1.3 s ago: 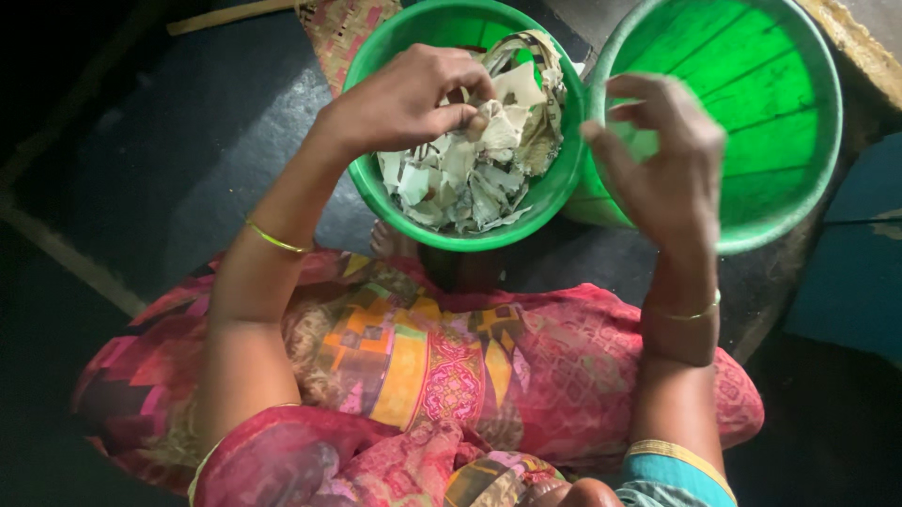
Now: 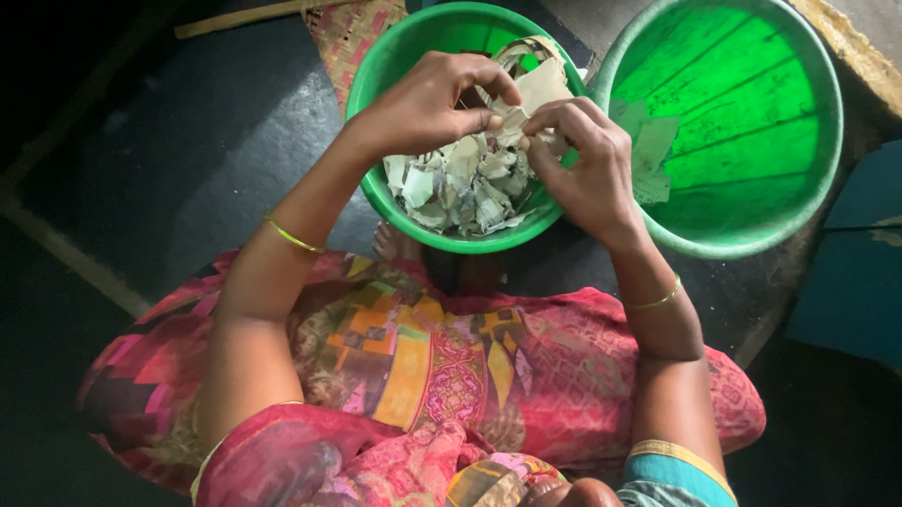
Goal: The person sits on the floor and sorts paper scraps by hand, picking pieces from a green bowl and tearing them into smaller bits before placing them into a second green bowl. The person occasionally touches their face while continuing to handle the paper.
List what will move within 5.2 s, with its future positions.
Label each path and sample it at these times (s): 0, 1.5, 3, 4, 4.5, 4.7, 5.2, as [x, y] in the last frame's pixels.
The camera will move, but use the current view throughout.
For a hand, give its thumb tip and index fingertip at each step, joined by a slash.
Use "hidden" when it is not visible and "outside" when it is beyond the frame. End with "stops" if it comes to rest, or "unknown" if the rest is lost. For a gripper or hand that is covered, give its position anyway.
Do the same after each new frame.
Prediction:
left hand: [495, 125]/[511, 102] [465, 147]/[471, 126] [458, 136]/[466, 127] [493, 135]/[503, 106] [498, 125]/[502, 98] [493, 120]/[504, 96] [477, 113]/[499, 96]
right hand: [531, 144]/[531, 129] [506, 162]/[499, 137] [490, 148]/[488, 121] [501, 150]/[511, 83] [503, 142]/[515, 84] [511, 138]/[516, 98] [530, 125]/[536, 103]

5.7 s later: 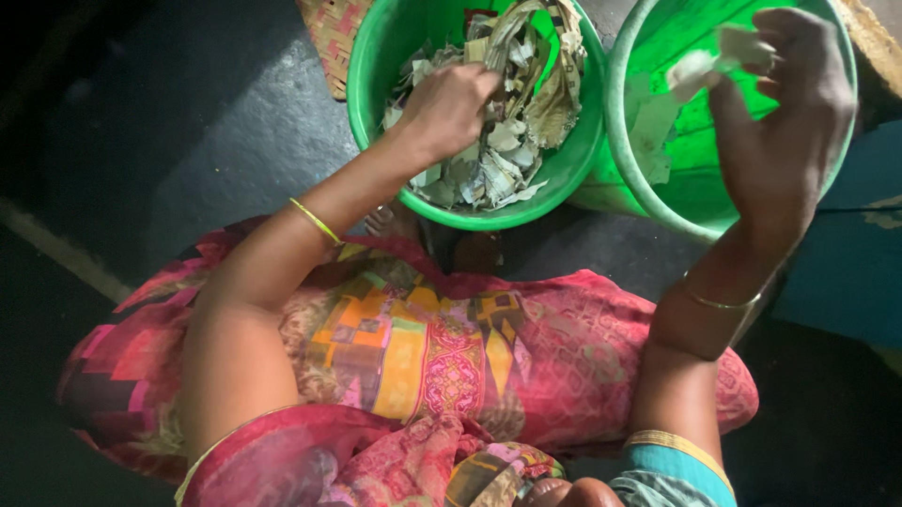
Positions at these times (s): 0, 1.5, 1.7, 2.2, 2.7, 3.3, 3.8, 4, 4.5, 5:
rolled white paper scrap: hidden [473, 112] [495, 118] [494, 111] [492, 115] [492, 117] [490, 117] [492, 116] stops
folded beige paper scrap: hidden hidden hidden hidden hidden hidden hidden [454, 101] [490, 90] [514, 94]
left hand: [469, 100]/[486, 92] [466, 104]/[485, 61] [494, 118]/[519, 65] [433, 171]/[435, 147] [414, 88]/[423, 84] [436, 123]/[451, 121] [425, 102]/[433, 100] [430, 85]/[438, 82] [484, 98]/[472, 71] [510, 101]/[507, 77]
right hand: [717, 82]/[751, 38] [493, 136]/[498, 102] [494, 134]/[503, 106] [504, 129]/[510, 109] [501, 132]/[506, 114] [501, 134]/[504, 116] [499, 133]/[503, 117] [499, 133]/[502, 115] [498, 142]/[495, 116] [505, 131]/[508, 115]

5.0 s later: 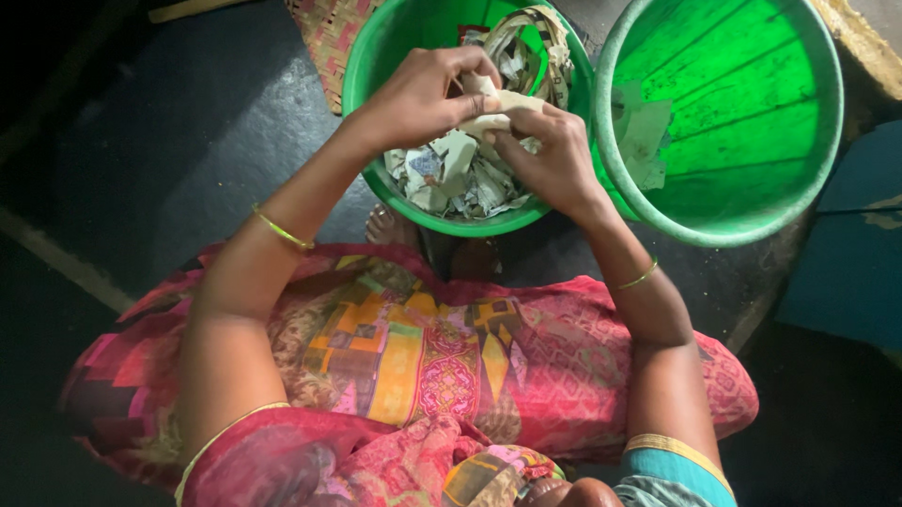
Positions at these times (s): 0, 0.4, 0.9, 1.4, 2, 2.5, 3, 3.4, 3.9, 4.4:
rolled white paper scrap: [485, 124] [682, 60] hidden hidden hidden hidden hidden hidden hidden hidden
folded beige paper scrap: [500, 99] [706, 32] hidden hidden hidden hidden hidden hidden hidden hidden
crumpled beige paper scrap: hidden hidden hidden hidden hidden hidden [462, 90] [481, 102] [487, 101] [491, 105]
left hand: [496, 106]/[493, 82] [482, 109]/[481, 76] [444, 125]/[472, 105] [457, 129]/[478, 110] [444, 152]/[452, 145] [435, 114]/[452, 103] [463, 91]/[455, 73] [483, 94]/[472, 78] [489, 105]/[483, 93] [490, 91]/[492, 92]
right hand: [492, 135]/[495, 119] [679, 85]/[698, 86] [613, 102]/[636, 73] [500, 150]/[487, 126] [500, 169]/[492, 145] [504, 169]/[498, 155] [499, 150]/[495, 134] [507, 119]/[506, 89] [508, 123]/[508, 84] [503, 127]/[508, 91]

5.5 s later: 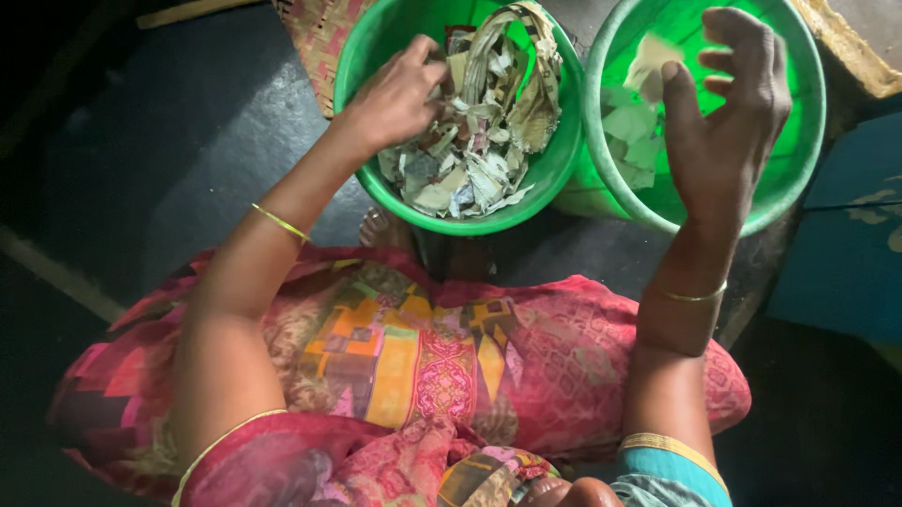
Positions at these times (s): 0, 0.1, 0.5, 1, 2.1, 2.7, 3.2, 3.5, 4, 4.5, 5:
pointed cream paper scrap: hidden hidden hidden hidden hidden [407, 84] [477, 128] [495, 115] [504, 112] [732, 53] hidden
left hand: [438, 103]/[442, 82] [437, 98]/[442, 79] [403, 85]/[417, 80] [423, 129]/[430, 94] [398, 112]/[403, 104] [404, 89]/[415, 73] [443, 123]/[465, 105] [462, 109]/[487, 72] [489, 113]/[499, 65] [453, 62]/[446, 36] [416, 70]/[424, 67]
right hand: [675, 76]/[703, 32] [667, 72]/[694, 35] [495, 125]/[495, 102] [483, 138]/[480, 113] [478, 142]/[481, 124] [482, 140]/[482, 120] [486, 133]/[503, 81] [500, 120]/[520, 116] [497, 133]/[504, 108] [698, 75]/[738, 53] [512, 131]/[517, 102]

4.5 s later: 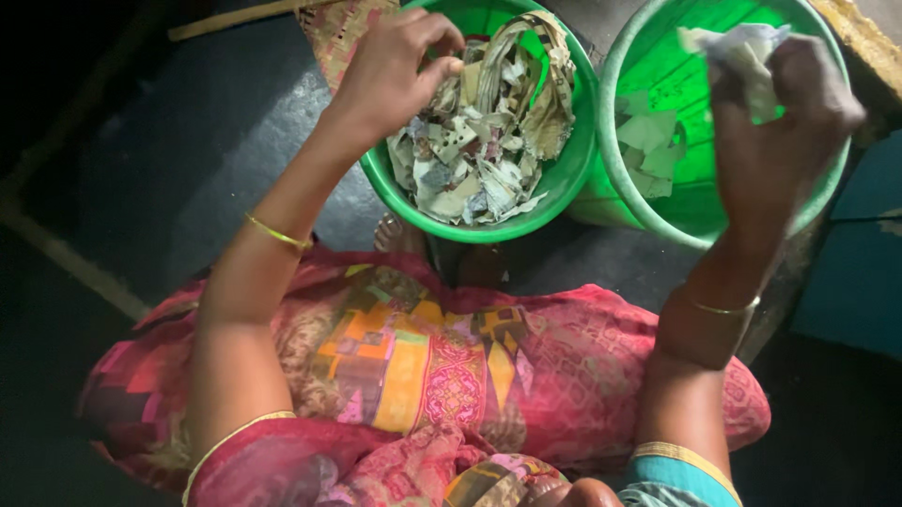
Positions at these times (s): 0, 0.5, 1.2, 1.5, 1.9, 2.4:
left hand: [460, 70]/[454, 45] [424, 77]/[432, 75] [420, 100]/[424, 103] [424, 103]/[425, 108] [416, 118]/[422, 116] [419, 100]/[425, 96]
right hand: [705, 82]/[745, 60] [518, 137]/[524, 109] [489, 154]/[491, 131] stops

